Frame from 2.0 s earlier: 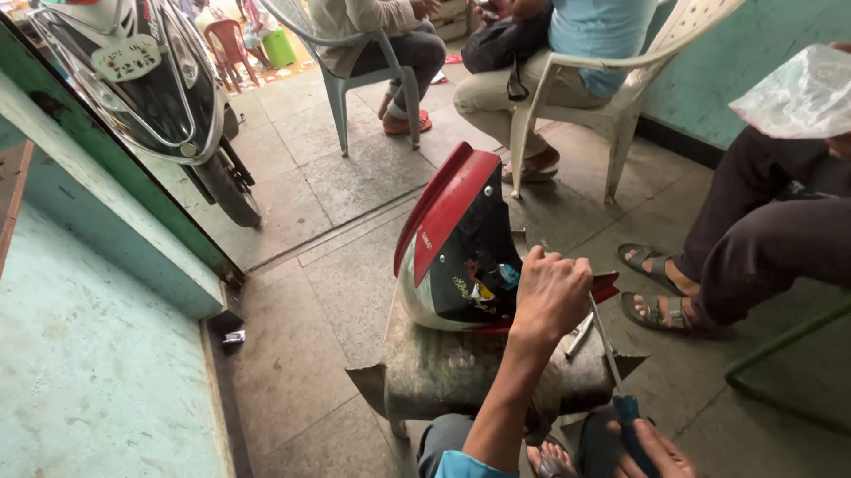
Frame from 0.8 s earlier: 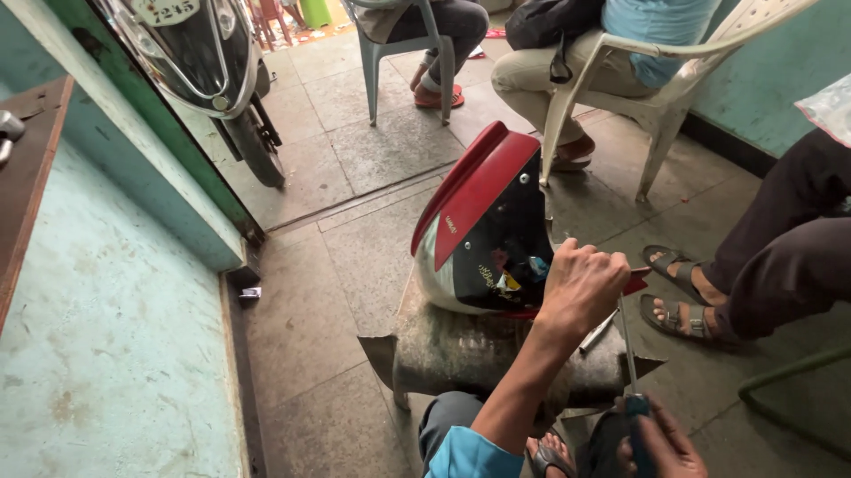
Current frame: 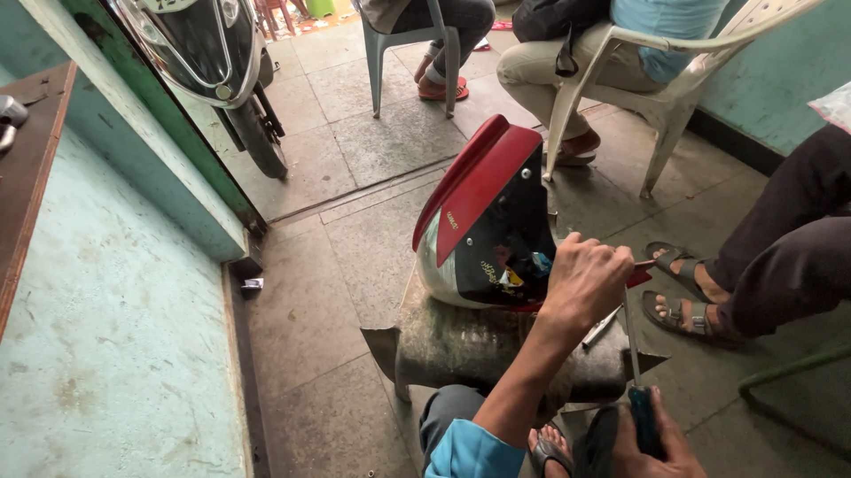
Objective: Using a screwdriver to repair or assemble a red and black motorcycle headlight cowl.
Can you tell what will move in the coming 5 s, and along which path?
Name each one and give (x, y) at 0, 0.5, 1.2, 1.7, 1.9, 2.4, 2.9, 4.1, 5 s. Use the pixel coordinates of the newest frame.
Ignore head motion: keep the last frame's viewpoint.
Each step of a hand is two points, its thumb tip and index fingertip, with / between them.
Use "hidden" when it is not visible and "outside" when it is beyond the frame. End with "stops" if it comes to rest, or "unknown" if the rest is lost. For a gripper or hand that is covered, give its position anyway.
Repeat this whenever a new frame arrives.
teal-handled screwdriver: (636, 374) (636, 380) (647, 389) (649, 386) (644, 378) (664, 379) (651, 377) (636, 386) (646, 380)
left hand: (612, 267)/(609, 278) (619, 266)/(609, 281) (620, 274)/(608, 280) (623, 273)/(617, 283) (630, 278)/(623, 286) (627, 277)/(617, 283) (623, 273)/(620, 280) (642, 278)/(626, 277) (618, 274)/(614, 283)
right hand: (629, 414)/(645, 394) (661, 408)/(625, 395) (672, 440)/(658, 395) (675, 409)/(643, 390) (642, 404)/(652, 387) (692, 431)/(673, 383) (677, 402)/(639, 402) (647, 412)/(635, 401) (640, 409)/(655, 392)

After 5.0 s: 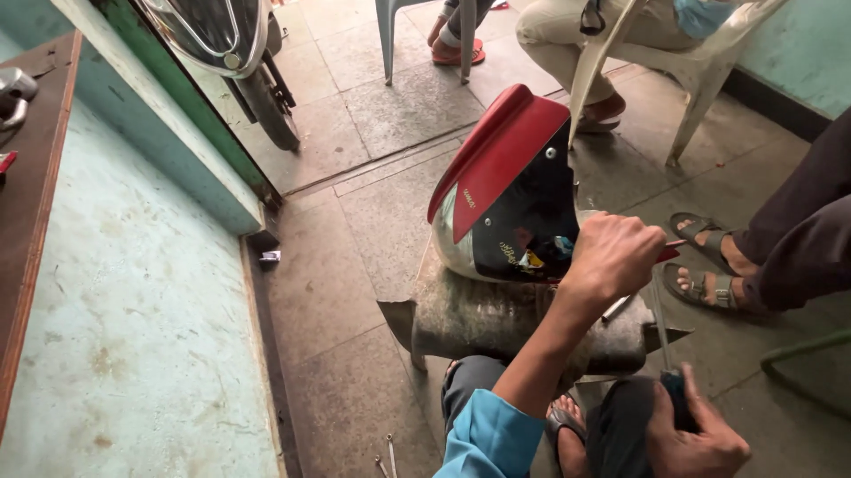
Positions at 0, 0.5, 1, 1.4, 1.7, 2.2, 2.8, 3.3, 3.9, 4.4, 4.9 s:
red and black headlight cowl: (511, 193) (518, 189) (514, 193) (514, 194) (514, 193) (512, 192) (521, 195) (528, 195) (533, 193) (526, 196) (519, 193)
teal-handled screwdriver: (666, 358) (687, 365) (665, 359) (655, 363) (652, 356) (665, 353) (673, 360) (691, 364) (700, 359) (685, 358) (685, 352)
left hand: (644, 250)/(639, 259) (656, 254)/(639, 262) (645, 252)/(641, 261) (656, 248)/(636, 261) (647, 250)/(635, 260) (650, 246)/(649, 258) (649, 255)/(647, 265) (684, 252)/(668, 264) (692, 257)/(670, 261) (665, 244)/(663, 261) (667, 238)/(666, 249)
right hand: (658, 387)/(675, 371) (748, 413)/(721, 377) (655, 391)/(679, 372) (696, 397)/(652, 379) (685, 384)/(647, 369) (682, 371)/(670, 373) (689, 390)/(686, 379) (706, 392)/(707, 371) (717, 386)/(683, 376) (701, 408)/(688, 367) (714, 398)/(674, 389)

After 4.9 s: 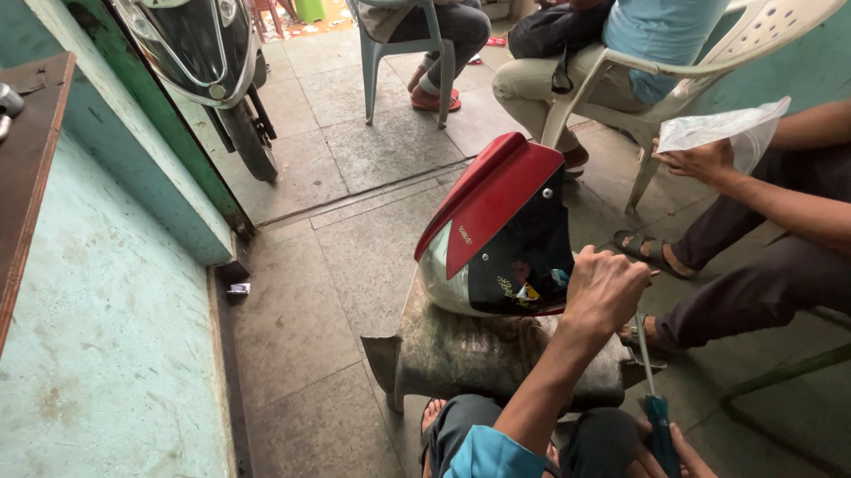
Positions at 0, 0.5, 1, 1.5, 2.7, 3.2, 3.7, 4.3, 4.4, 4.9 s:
red and black headlight cowl: (500, 232) (500, 234) (497, 237) (499, 237) (497, 236) (493, 231) (494, 232) (489, 233) (489, 234) (519, 216)
teal-handled screwdriver: (652, 388) (648, 393) (643, 393) (631, 389) hidden (627, 386) (632, 391) (628, 389) (628, 387) (643, 374)
left hand: (635, 279)/(635, 289) (640, 284)/(630, 296) (629, 289)/(619, 300) (642, 292)/(623, 300) (617, 292)/(615, 302) (622, 283)/(616, 294) (621, 285)/(614, 299) (626, 280)/(610, 296) (614, 280)/(605, 295) (638, 279)/(612, 280)
right hand: (680, 432)/(643, 424) (659, 435)/(678, 407) (680, 431)/(636, 417) (627, 435)/(629, 414) unknown

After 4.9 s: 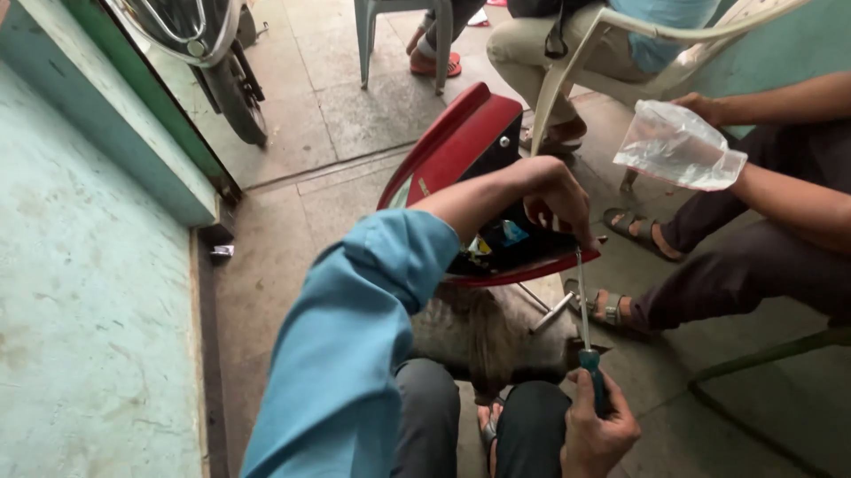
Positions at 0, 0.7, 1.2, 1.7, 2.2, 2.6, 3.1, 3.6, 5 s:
red and black headlight cowl: (479, 179) (456, 188) (454, 182) (458, 180) (453, 182) (451, 175) (448, 185) (452, 182) (448, 191)
teal-handled screwdriver: (586, 340) (614, 292) (611, 293) (605, 294) (610, 303) (611, 295) (609, 295) (615, 298) (613, 323)
left hand: (591, 246)/(570, 247) (557, 209)/(559, 208) (569, 185)/(555, 192) (550, 200)/(564, 205) (574, 199)/(583, 200) (565, 213)/(557, 212) (564, 214)/(559, 211) (571, 220)/(561, 226) (566, 242)/(552, 247)
right hand: (586, 369)/(589, 367) (625, 321)/(641, 306) (671, 325)/(631, 324) (623, 326)/(620, 328) (668, 339)/(641, 329) (625, 324)/(644, 332) (636, 322)/(635, 332) (641, 327)/(643, 337) (633, 349)/(644, 345)

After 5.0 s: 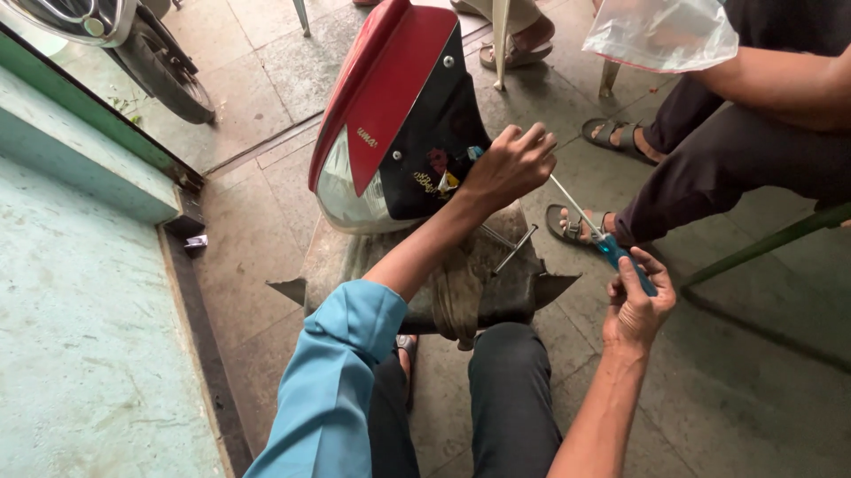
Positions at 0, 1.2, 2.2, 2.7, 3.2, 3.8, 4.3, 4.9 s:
red and black headlight cowl: (406, 126) (393, 129) (406, 143) hidden hidden (418, 197) stops
teal-handled screwdriver: (600, 236) (549, 151) (593, 173) (539, 302) (603, 225) (579, 190) (591, 181) (591, 181)
left hand: (540, 159)/(525, 167) (483, 98)/(508, 102) (541, 115)/(538, 98) unknown
right hand: (622, 259)/(634, 253) (521, 165)/(523, 138) (588, 191)/(570, 181) (541, 326)/(555, 304) (572, 231)/(591, 224) (554, 195)/(575, 173) (567, 187)/(588, 171) (566, 187)/(590, 174)

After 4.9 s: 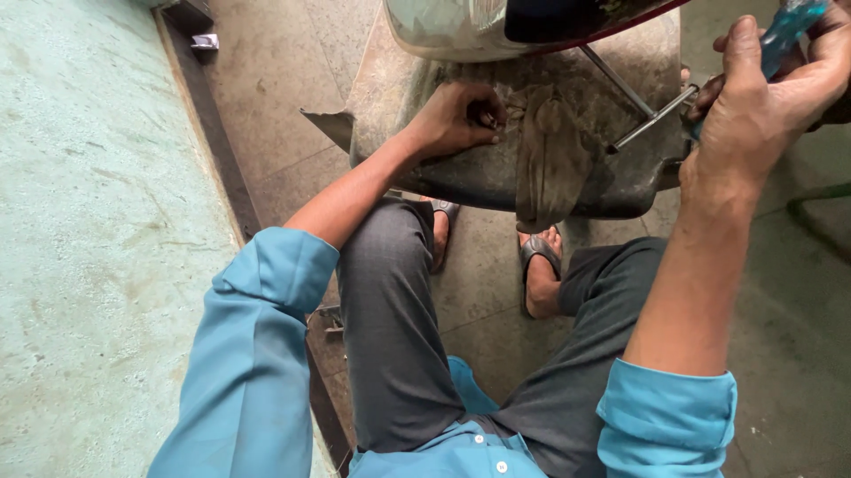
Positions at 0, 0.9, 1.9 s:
teal-handled screwdriver: (794, 23) (791, 2) outside
left hand: (496, 137)/(499, 116) (404, 104)/(412, 95) (364, 141)/(366, 128)
right hand: (742, 30)/(797, 9) (731, 25)/(773, 3) (683, 12)/outside

